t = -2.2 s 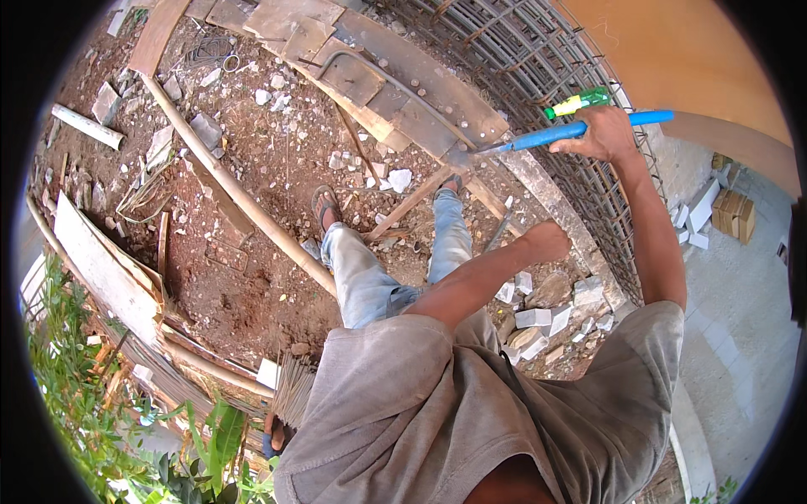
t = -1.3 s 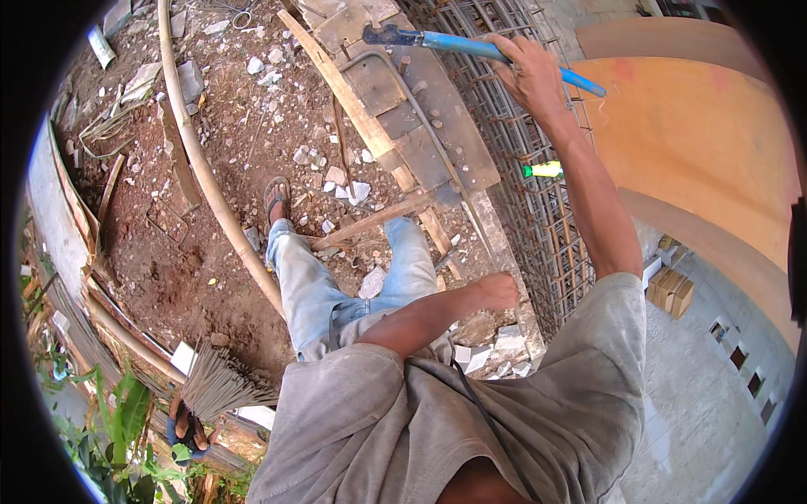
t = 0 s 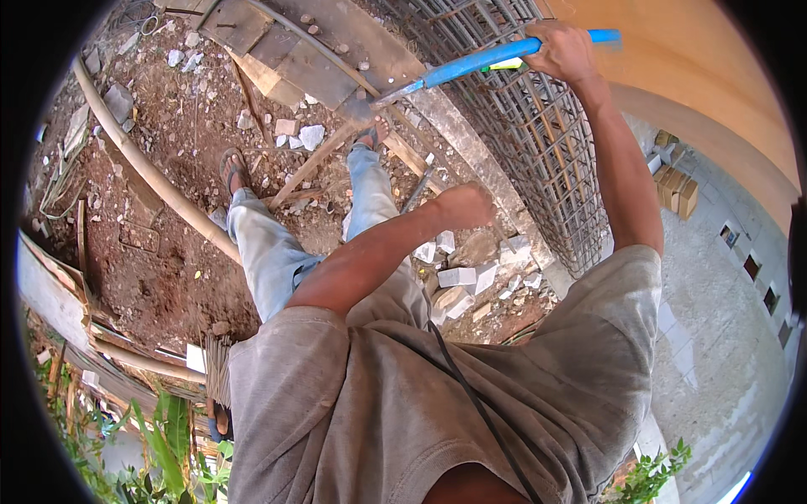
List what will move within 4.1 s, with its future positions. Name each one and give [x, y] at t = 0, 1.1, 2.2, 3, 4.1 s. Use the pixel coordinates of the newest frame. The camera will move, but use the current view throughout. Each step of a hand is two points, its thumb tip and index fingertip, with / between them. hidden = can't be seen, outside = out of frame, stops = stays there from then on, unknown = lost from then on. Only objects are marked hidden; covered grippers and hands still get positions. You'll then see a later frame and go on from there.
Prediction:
blue-handled rebar bending tool: [492, 55] [492, 68] [495, 81] [498, 78] [477, 117]
left hand: [484, 220]/[474, 207] [486, 215]/[474, 202] [484, 221]/[468, 213] [477, 217]/[464, 214] [421, 247]/[411, 237]
right hand: [520, 44]/[528, 34] [529, 62]/[527, 51] [530, 71]/[538, 68] [553, 74]/[562, 70] [549, 146]/[559, 145]

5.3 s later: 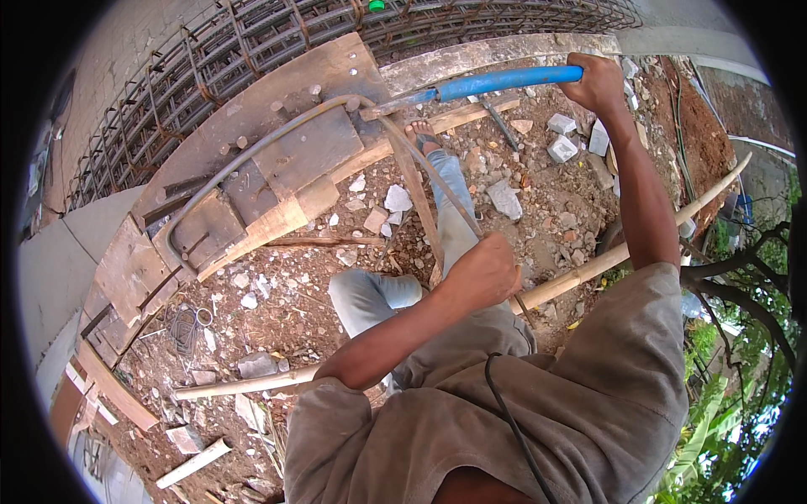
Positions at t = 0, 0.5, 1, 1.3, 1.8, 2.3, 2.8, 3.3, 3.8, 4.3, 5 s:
blue-handled rebar bending tool: [498, 81] [494, 89] [497, 102] [500, 111] [500, 123] [501, 130] [500, 129] [499, 125] [501, 132] [515, 124] [486, 129]
bent steel rebar: [340, 101] [337, 104] [342, 101] [343, 90] [332, 86] [323, 92] [322, 93] [332, 93] [331, 89] [336, 99] [335, 115]
left hand: [514, 272]/[491, 272] [514, 273]/[492, 274] [508, 276]/[486, 277] [489, 300]/[464, 297] [457, 313]/[435, 311] [447, 313]/[430, 316] [450, 317]/[433, 316] [446, 286]/[462, 297] [430, 294]/[438, 322] [452, 291]/[476, 303] [460, 300]/[475, 311]
right hand: [556, 73]/[568, 71] [555, 82]/[566, 73] [564, 108]/[573, 104] [566, 127]/[579, 132] [559, 154]/[570, 155] [551, 151]/[568, 156] [552, 153]/[569, 157] [556, 152]/[570, 151] [554, 158]/[569, 157] [568, 137]/[581, 137] [540, 135]/[550, 136]

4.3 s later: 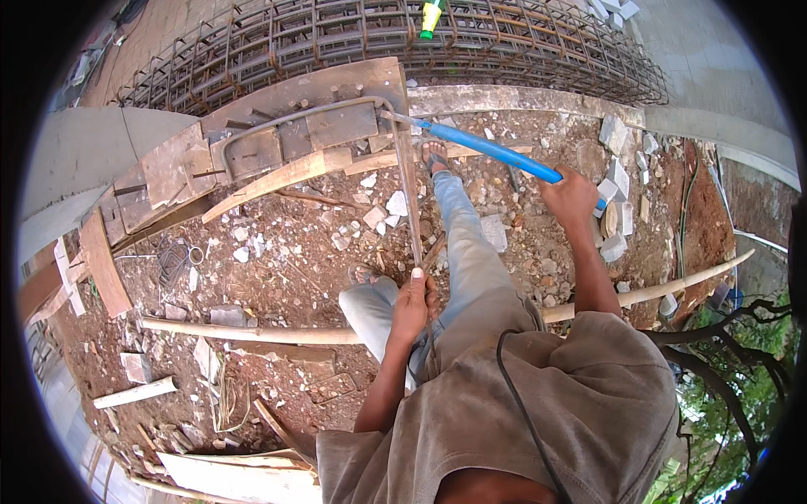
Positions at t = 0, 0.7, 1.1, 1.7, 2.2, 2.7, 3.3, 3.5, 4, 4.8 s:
blue-handled rebar bending tool: [502, 154] [480, 154] [485, 139] [486, 155] [489, 150] [416, 104] [300, 27] outside [499, 13] [459, 73]
bent steel rebar: [372, 100] [367, 111] [366, 112] [368, 100] [371, 100] [359, 86] [81, 239] [53, 231] [393, 35] [382, 103]
left hand: [416, 269]/[434, 287] [420, 278]/[432, 295] [419, 274]/[429, 301] [398, 269]/[401, 298] [403, 268]/[411, 296] [438, 278]/[447, 289] [169, 343]/[183, 285] unknown
right hand: [542, 172]/[554, 175] [523, 169]/[532, 172] [521, 158]/[534, 158] [509, 179]/[534, 186] [512, 174]/[536, 185] [440, 179]/[421, 176] [212, 297]/[251, 320] [287, 254]/[313, 273] [499, 40]/[509, 52] [452, 94]/[476, 105]

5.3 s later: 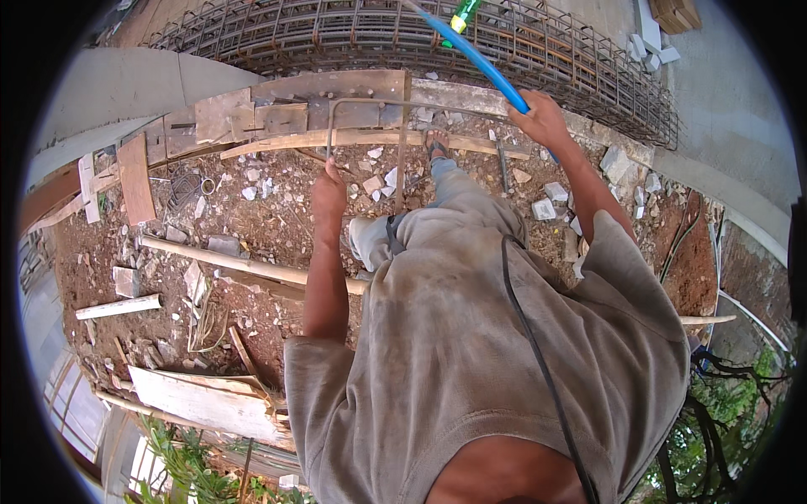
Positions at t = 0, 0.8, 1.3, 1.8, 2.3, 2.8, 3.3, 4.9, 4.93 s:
blue-handled rebar bending tool: [489, 71] [434, 54] [436, 62] [436, 58] [437, 61] [440, 55] [448, 56] [472, 74] [473, 74]
bent steel rebar: [397, 103] [381, 112] [380, 115] [380, 114] [377, 121] [378, 119] [374, 123] [370, 103] [370, 102]
left hand: [332, 159]/[333, 176] [330, 168]/[332, 185] [330, 172]/[333, 189] [330, 168]/[334, 194] [328, 174]/[329, 190] [327, 173]/[328, 189] [326, 176]/[329, 194] [327, 166]/[330, 196] [327, 164]/[329, 195]
right hand: [507, 106]/[514, 102] [446, 49]/[460, 26] [452, 52]/[465, 29] [453, 50]/[460, 31] [468, 32]/[468, 12] [467, 34]/[463, 17] [480, 29]/[484, 9] [521, 64]/[540, 37] [521, 66]/[542, 42]

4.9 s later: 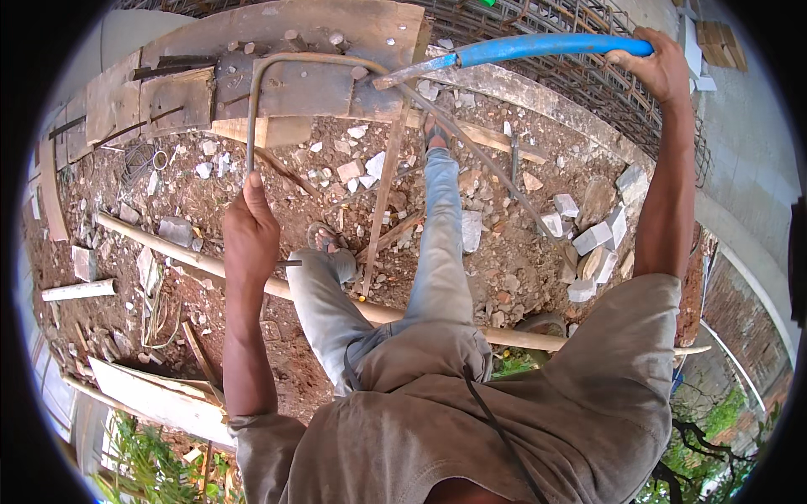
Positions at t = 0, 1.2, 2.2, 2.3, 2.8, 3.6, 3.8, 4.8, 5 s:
blue-handled rebar bending tool: [523, 45] [534, 117] [512, 134] [512, 133] [505, 141] [494, 158] [514, 149] [485, 158] [485, 160]
bent steel rebar: [347, 60] [357, 42] [360, 50] [361, 51] [361, 49] [362, 40] [367, 130] [345, 40] [340, 44]
left hand: [257, 171]/[265, 218] [442, 240]/[416, 220] [398, 239]/[381, 224] [398, 239]/[381, 225] [397, 238]/[380, 225] [367, 231]/[357, 216] [373, 226]/[375, 205] [365, 210]/[356, 196] [361, 211]/[370, 163]
right hand: [607, 57]/[635, 35] [581, 173]/[623, 181] [555, 182]/[592, 189] [555, 180]/[591, 187] [547, 190]/[582, 199] [518, 222]/[550, 246] [528, 217]/[556, 238] [509, 227]/[541, 254] [510, 226]/[544, 251]

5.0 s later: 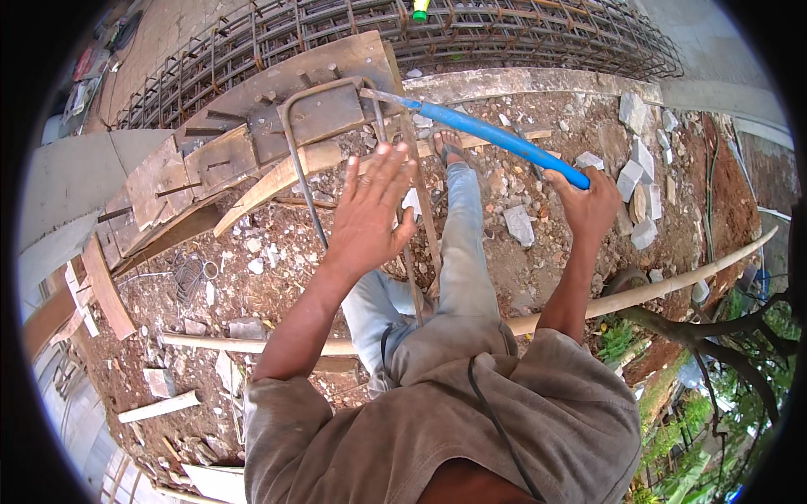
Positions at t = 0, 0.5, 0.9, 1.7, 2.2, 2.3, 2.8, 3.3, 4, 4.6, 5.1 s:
blue-handled rebar bending tool: [492, 134] [487, 133] [494, 131] outside hidden hidden hidden hidden [522, 112] [488, 134] [484, 145]
bent steel rebar: [335, 84] [338, 81] [336, 84] [274, 166] outside outside [268, 126] [205, 56] [402, 98] [387, 68] [387, 68]
left hand: [411, 209]/[400, 165] [395, 210]/[345, 168] [303, 243]/[322, 235] [217, 182]/[235, 168] [118, 47]/[204, 84] [136, 15]/[224, 62] [124, 92]/[221, 109] unknown
right hand: [541, 175]/[581, 185] [537, 186]/[576, 204] [545, 176]/[582, 187] [532, 89]/[543, 102] unknown

